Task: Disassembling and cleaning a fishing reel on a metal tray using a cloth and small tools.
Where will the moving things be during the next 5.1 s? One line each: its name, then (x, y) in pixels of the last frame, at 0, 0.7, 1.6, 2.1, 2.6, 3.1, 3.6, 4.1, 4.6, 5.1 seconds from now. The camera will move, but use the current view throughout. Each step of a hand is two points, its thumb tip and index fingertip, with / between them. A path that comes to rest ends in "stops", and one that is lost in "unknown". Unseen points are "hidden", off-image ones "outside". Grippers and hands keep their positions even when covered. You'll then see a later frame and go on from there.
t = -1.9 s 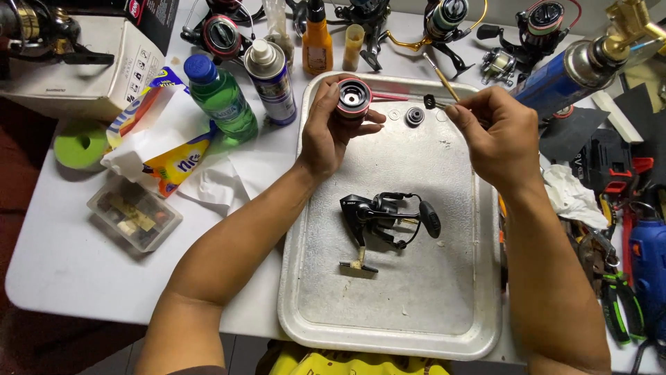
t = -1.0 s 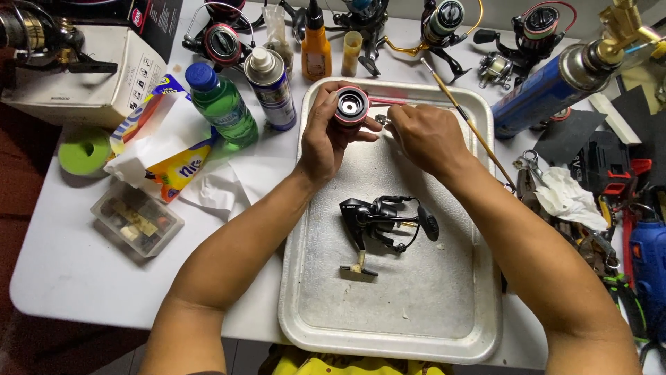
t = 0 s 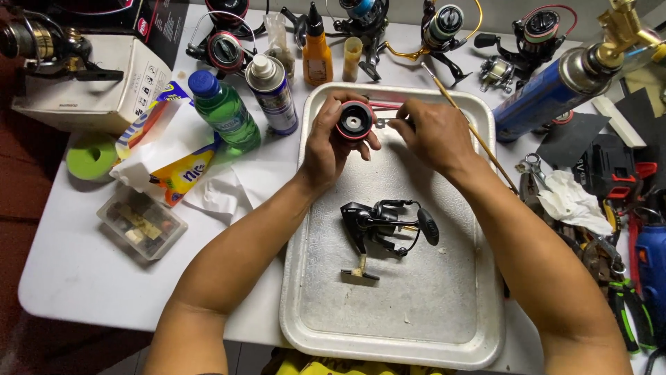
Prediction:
red and black reel spool: (354, 121) (380, 148) (380, 147) (379, 145) (359, 132) (337, 115) (351, 132) (378, 148) stops
metal tweezers: (393, 119) (403, 152) (399, 150) (402, 148) (423, 128) (380, 121) (398, 105) (398, 159) (395, 157) (396, 152)
round silver washer: (354, 122) hidden hidden (386, 147) (412, 126) (370, 122) hidden hidden hidden hidden
left hand: (336, 104)/(363, 99) (370, 132)/(386, 123) (371, 134)/(386, 121) (371, 132)/(386, 120) (346, 115)/(367, 101) (319, 99)/(334, 84) (335, 107)/(358, 95) (372, 139)/(387, 113) (376, 140)/(389, 112) (375, 134)/(385, 108)
right hand: (398, 124)/(405, 118) (403, 153)/(409, 146) (404, 150)/(406, 146) (406, 144)/(408, 141) (431, 124)/(429, 127) (386, 118)/(392, 120) (407, 108)/(410, 103) (401, 156)/(405, 152) (402, 156)/(403, 152) (404, 151)/(409, 151)

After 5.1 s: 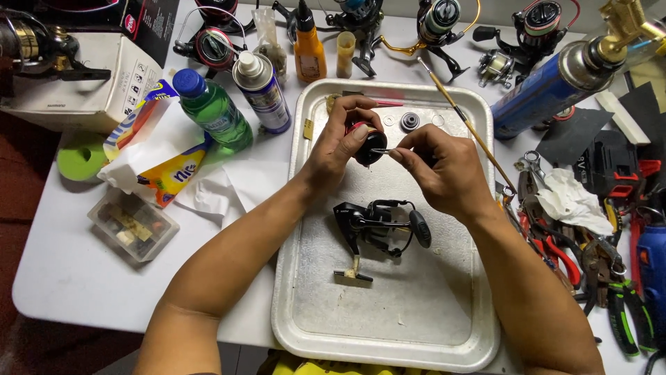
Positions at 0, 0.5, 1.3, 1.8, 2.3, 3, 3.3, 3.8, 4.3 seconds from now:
red and black reel spool: (368, 144) (370, 140) (377, 141) (376, 143) (366, 149) (367, 154) (368, 156) (347, 127) (326, 124)
metal tweezers: (387, 152) (395, 149) (388, 149) (387, 154) (387, 153) (380, 165) (382, 164) (410, 144) (364, 111)
dark notched washer: hidden hidden hidden hidden hidden hidden hidden (397, 141) (357, 114)
left hand: (364, 134)/(375, 106) (357, 121)/(371, 101) (360, 119)/(379, 106) (366, 121)/(381, 108) (362, 128)/(373, 104) (370, 145)/(378, 111) (372, 144)/(381, 113) (329, 106)/(338, 88) (296, 98)/(320, 89)
right hand: (396, 151)/(400, 150) (390, 150)/(396, 143) (399, 155)/(401, 157) (398, 157)/(397, 160) (397, 150)/(395, 148) (388, 158)/(388, 153) (391, 158)/(391, 156) (418, 138)/(419, 140) (368, 109)/(377, 108)

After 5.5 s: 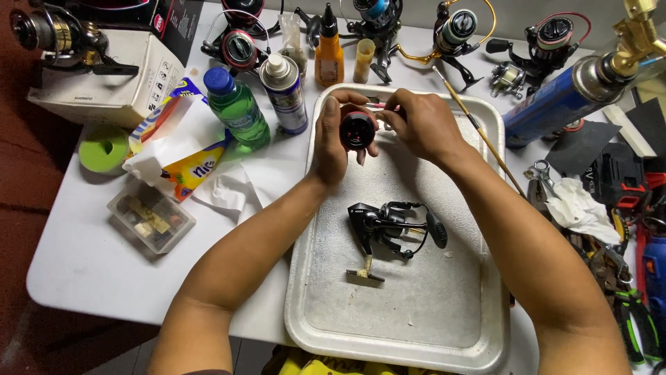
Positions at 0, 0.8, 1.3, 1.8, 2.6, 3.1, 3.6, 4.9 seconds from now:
red and black reel spool: (357, 130) (387, 162) (403, 183) (407, 186) (413, 202) (404, 185) (393, 193) (402, 179)
metal tweezers: (379, 114) (438, 191) (438, 194) (447, 199) stops
crumpled white cleaning cloth: (581, 209) (581, 209) (581, 209) (581, 209) (581, 209) (581, 209) (585, 197) (417, 178)
left hand: (330, 100)/(364, 99) (382, 119)/(410, 161) (401, 135)/(429, 185) (390, 134)/(431, 197) (397, 153)/(433, 203) (381, 134)/(421, 191) (375, 145)/(414, 193) (403, 161)/(398, 172)
right hand: (385, 115)/(389, 108) (442, 196)/(453, 195) (451, 188)/(453, 184) (411, 213)/(417, 159) (406, 228)/(417, 170) (604, 186)/(622, 165) (583, 210)/(598, 200) (406, 179)/(419, 171)

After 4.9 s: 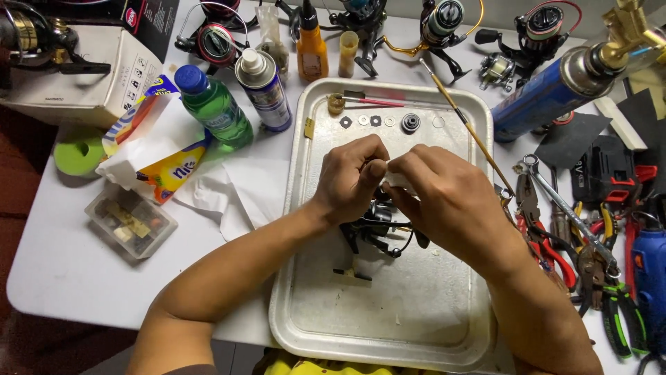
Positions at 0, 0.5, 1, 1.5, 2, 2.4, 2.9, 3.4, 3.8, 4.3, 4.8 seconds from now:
red and black reel spool: (381, 183) (380, 171) (386, 169) (376, 164) (386, 166) (361, 146) (382, 187) (390, 194) (382, 183) (386, 182) (368, 161)
crumpled white cleaning cloth: (398, 181) (386, 175) (421, 174) (391, 177) (425, 166) (507, 128) (468, 156) (408, 194) (388, 181) (419, 179) (482, 151)
left hand: (379, 167)/(379, 174) (368, 144)/(381, 154) (388, 176)/(382, 156) (364, 129)/(377, 119) (396, 176)/(394, 128) (332, 110)/(361, 105) (356, 134)/(399, 173) (381, 161)/(397, 177) (377, 132)/(384, 173) (410, 213)/(382, 171) (341, 119)/(376, 139)
right hand: (386, 182)/(399, 174) (386, 172)/(389, 170) (393, 173)/(394, 165) (396, 171)/(383, 165) (398, 172)/(397, 169) (487, 128)/(493, 127) (455, 161)/(459, 150) (402, 203)/(412, 190) (397, 185)/(395, 179) (392, 185)/(394, 187) (466, 157)/(469, 154)

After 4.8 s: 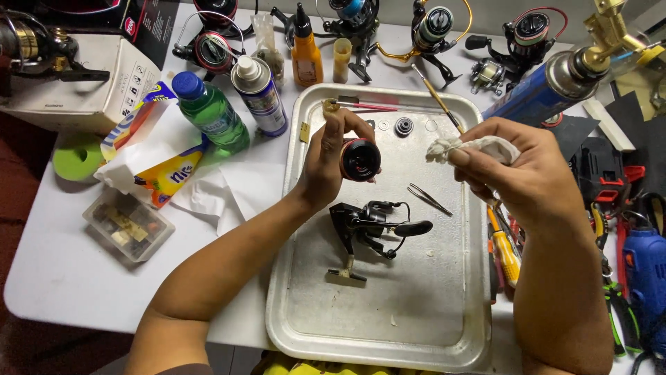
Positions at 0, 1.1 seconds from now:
red and black reel spool: (360, 160) (371, 177)
left hand: (332, 120)/(368, 140) (347, 123)/(387, 171)

